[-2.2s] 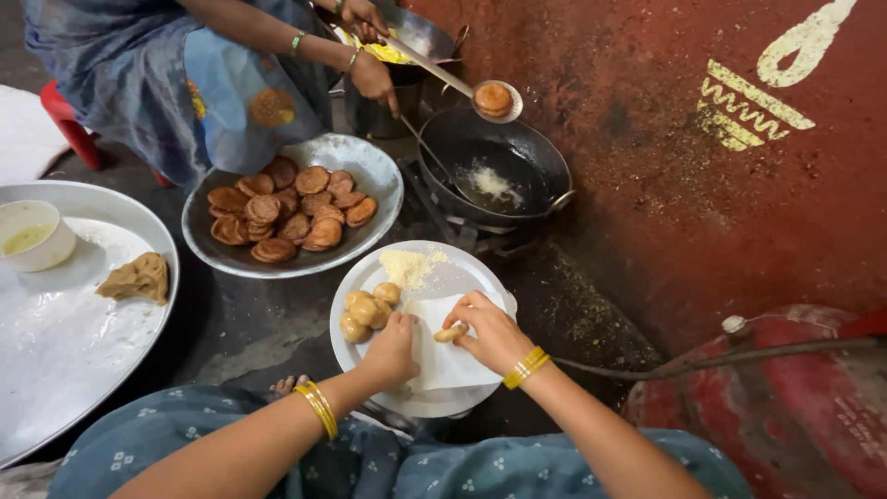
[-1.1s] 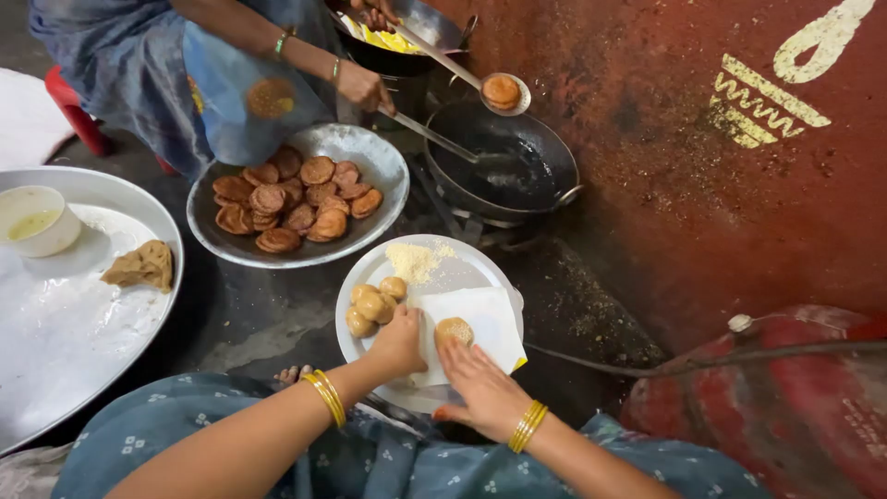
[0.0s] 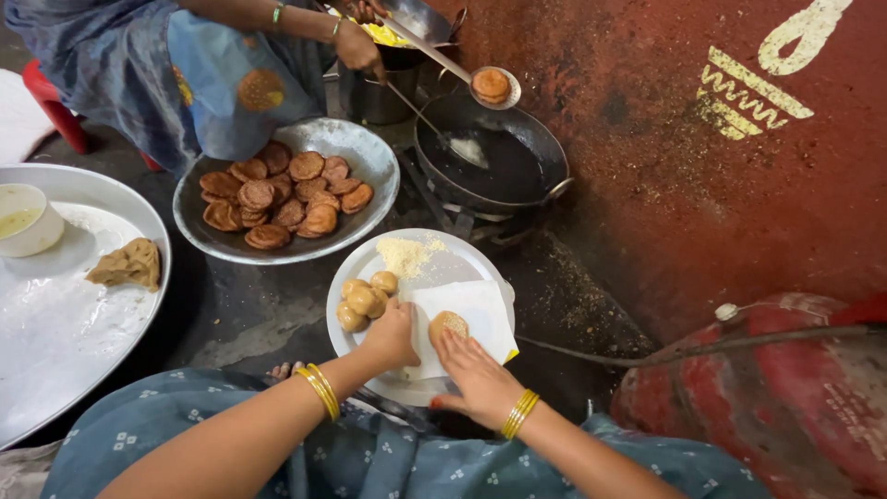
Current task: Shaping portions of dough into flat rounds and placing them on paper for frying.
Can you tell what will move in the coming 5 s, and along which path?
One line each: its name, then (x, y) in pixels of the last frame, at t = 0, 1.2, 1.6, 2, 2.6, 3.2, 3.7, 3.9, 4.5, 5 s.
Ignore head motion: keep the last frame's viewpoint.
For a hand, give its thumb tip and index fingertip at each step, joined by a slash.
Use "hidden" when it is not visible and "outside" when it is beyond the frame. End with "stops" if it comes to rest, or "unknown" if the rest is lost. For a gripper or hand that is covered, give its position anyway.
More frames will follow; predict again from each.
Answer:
right hand: (433, 402)/(439, 333) (444, 402)/(450, 341) (448, 369)/(458, 313) (431, 360)/(436, 308) (447, 398)/(450, 336) (434, 366)/(442, 310) (431, 408)/(439, 341) (441, 399)/(451, 335) (424, 367)/(440, 312) (418, 398)/(436, 329)

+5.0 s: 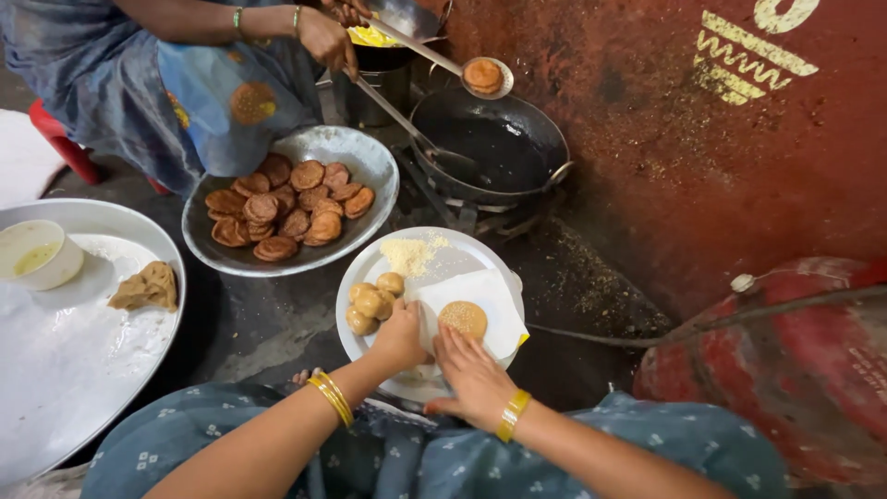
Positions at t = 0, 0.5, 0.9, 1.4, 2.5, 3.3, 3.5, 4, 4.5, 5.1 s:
left hand: (429, 360)/(414, 310) (428, 363)/(413, 306) (427, 366)/(413, 310) (429, 361)/(413, 311) (428, 365)/(412, 305) (425, 368)/(408, 296) (424, 369)/(406, 296) (424, 371)/(403, 296) (421, 371)/(402, 295) (422, 360)/(399, 278)
right hand: (426, 404)/(439, 334) (459, 381)/(473, 322) (438, 384)/(446, 322) (427, 365)/(435, 310) (439, 341)/(454, 292) (454, 355)/(466, 307) (443, 349)/(457, 299) (439, 356)/(444, 308) (474, 385)/(473, 328) (457, 376)/(459, 318)

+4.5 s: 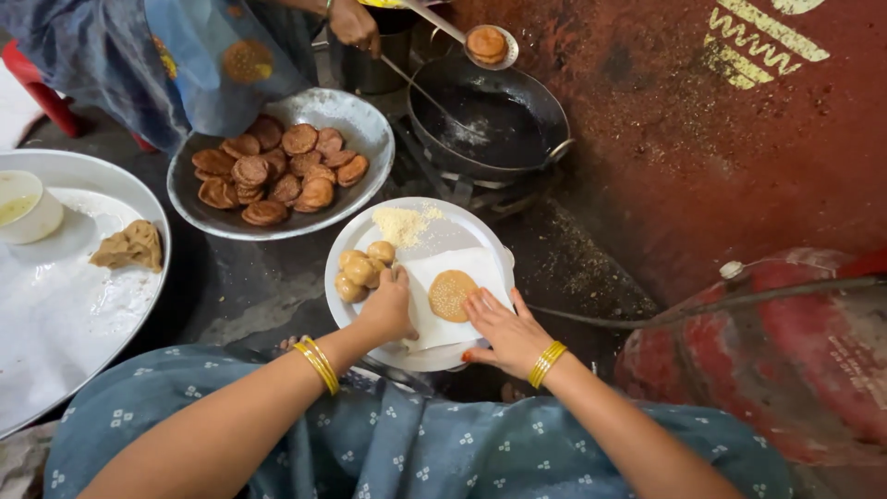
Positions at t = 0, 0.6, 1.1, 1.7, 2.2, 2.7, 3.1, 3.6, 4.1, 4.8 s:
dough portion (first round): (452, 295) (454, 287) (459, 288) (496, 255) (521, 233) (488, 171) (488, 170) (478, 135) stops
white paper sheet: (452, 297) (452, 297) (457, 296) (488, 284) (478, 267) (459, 269) (452, 271) (435, 300) (434, 309) (434, 309)
dough portion (second round): (359, 270) (359, 270) (359, 270) (359, 270) (359, 270) (359, 270) (359, 270) (351, 272) (387, 245) hidden
left hand: (413, 342)/(396, 266) (414, 331)/(394, 247) (424, 306)/(408, 308) (500, 280)/(487, 276) (436, 302)/(422, 306) (416, 333)/(410, 335) (433, 344)/(427, 350) (452, 365)/(430, 350) (371, 257)/(386, 267) (451, 220)/(494, 219)
right hand: (466, 357)/(467, 301) (449, 347)/(454, 291) (460, 288)/(460, 266) (497, 285)/(483, 285) (535, 217)/(524, 219) (492, 162)/(491, 159) (506, 156)/(503, 151) (362, 289)/(338, 257) (395, 243)/(385, 239) (437, 235)/(421, 197)

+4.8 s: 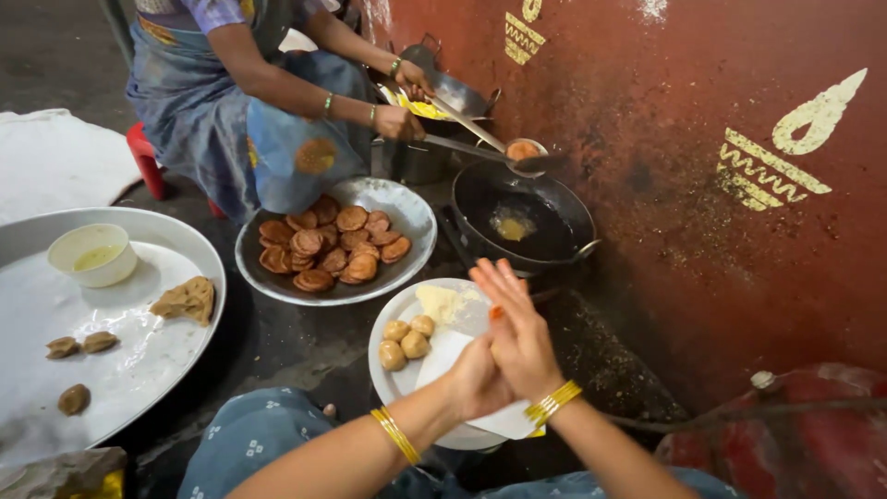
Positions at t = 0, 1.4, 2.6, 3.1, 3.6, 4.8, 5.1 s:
white paper sheet: (471, 380) (485, 378) (499, 388) (491, 380) stops
dough portion (second round): hidden (490, 329) (485, 325) (508, 368) hidden (477, 377) (475, 374)
left hand: (490, 302)/(528, 303) (468, 354)/(456, 366) (441, 388)/(446, 365) (449, 377)/(453, 362) (448, 387)/(443, 358) (449, 404)/(448, 355) (450, 406)/(448, 353)
right hand: (484, 318)/(470, 282) (489, 332)/(485, 320) (503, 326)/(489, 320) (516, 369)/(503, 357) (482, 399)/(473, 365) (483, 408)/(480, 377) (468, 419)/(477, 368)

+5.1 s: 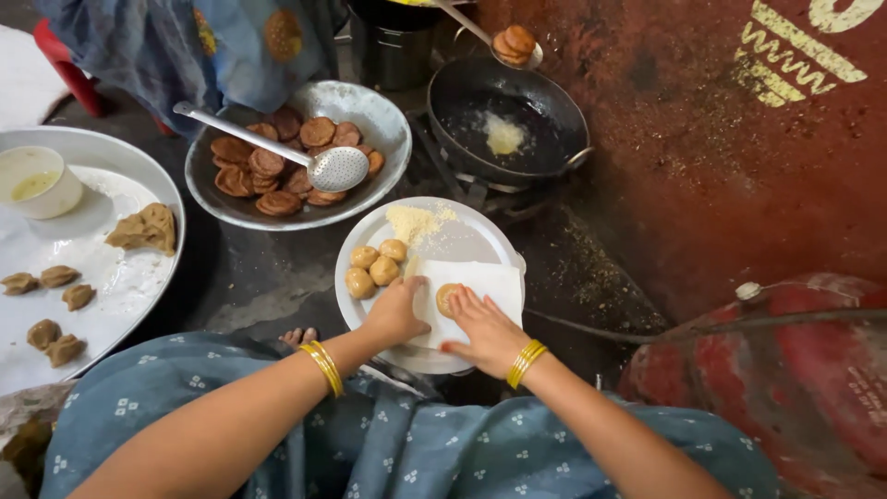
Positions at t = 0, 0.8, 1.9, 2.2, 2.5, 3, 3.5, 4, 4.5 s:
right hand: (444, 343)/(454, 293) (445, 373)/(454, 306) (447, 371)/(458, 307) (450, 347)/(464, 290) (443, 332)/(457, 279) (429, 376)/(437, 307) (454, 353)/(466, 294) (430, 341)/(446, 286) (426, 360)/(437, 299)

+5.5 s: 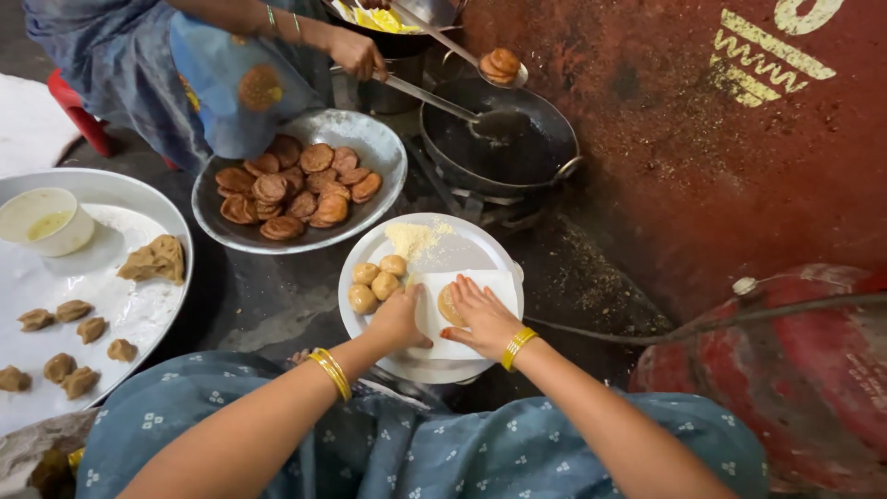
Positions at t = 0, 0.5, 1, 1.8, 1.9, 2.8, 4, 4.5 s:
right hand: (442, 332)/(454, 285) (444, 389)/(448, 326) (457, 359)/(469, 307) (434, 341)/(449, 291) (430, 360)/(442, 302) (458, 334)/(477, 285) (447, 380)/(456, 316) (463, 363)/(479, 307)

